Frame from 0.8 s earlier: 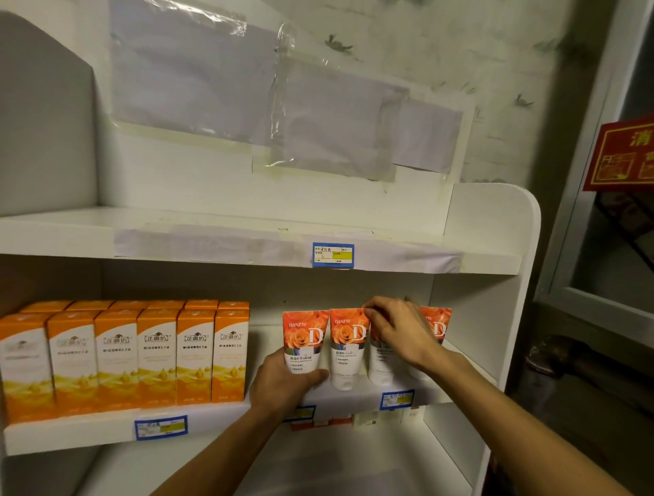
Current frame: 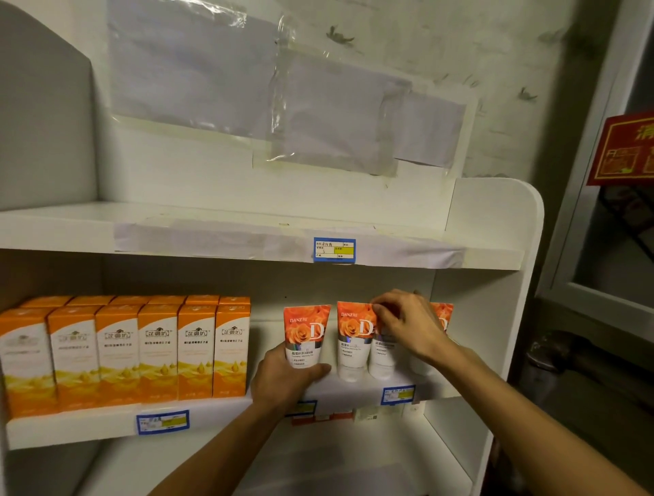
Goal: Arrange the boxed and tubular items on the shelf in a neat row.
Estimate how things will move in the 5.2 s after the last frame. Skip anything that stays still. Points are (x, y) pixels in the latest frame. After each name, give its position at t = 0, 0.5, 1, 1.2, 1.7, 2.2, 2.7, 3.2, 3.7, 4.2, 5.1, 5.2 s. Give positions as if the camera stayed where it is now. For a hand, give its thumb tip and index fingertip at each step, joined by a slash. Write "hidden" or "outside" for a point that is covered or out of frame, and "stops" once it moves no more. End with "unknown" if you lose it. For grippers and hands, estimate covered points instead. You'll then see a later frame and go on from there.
left hand: (331, 368)/(308, 354) (330, 366)/(309, 352) (321, 366)/(296, 346) (321, 368)/(298, 346) (324, 366)/(301, 346) (330, 364)/(306, 346) (330, 365)/(307, 349) (329, 365)/(307, 350) (331, 361)/(308, 346) (330, 362)/(307, 348) (330, 357)/(307, 342) (329, 356)/(307, 341)
right hand: (374, 306)/(368, 306) (370, 304)/(362, 302) (361, 302)/(355, 297) (359, 302)/(354, 300) (368, 304)/(360, 299) (385, 317)/(376, 305) (388, 309)/(377, 304) (358, 307)/(357, 285) (349, 310)/(342, 307) (389, 333)/(388, 308) (377, 325)/(376, 291) (354, 316)/(359, 281)

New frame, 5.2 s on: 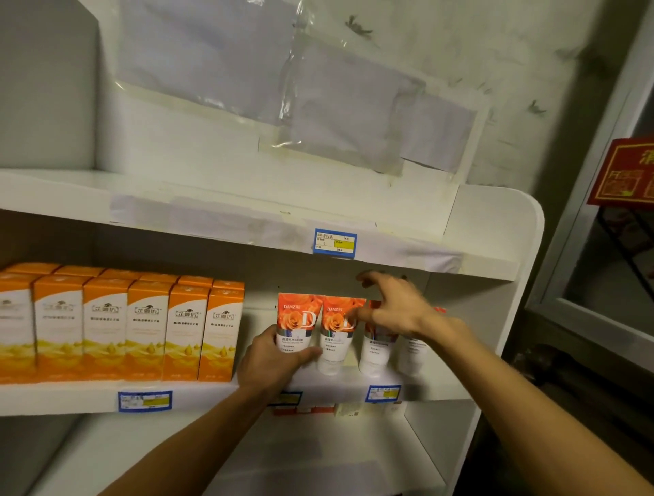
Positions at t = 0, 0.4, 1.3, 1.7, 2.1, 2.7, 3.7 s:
right hand: (349, 312)/(356, 278) (339, 323)/(341, 310) (364, 320)/(359, 291) (388, 305)/(382, 309) (385, 307)/(378, 307) (393, 312)/(386, 292) (406, 356)/(422, 347)

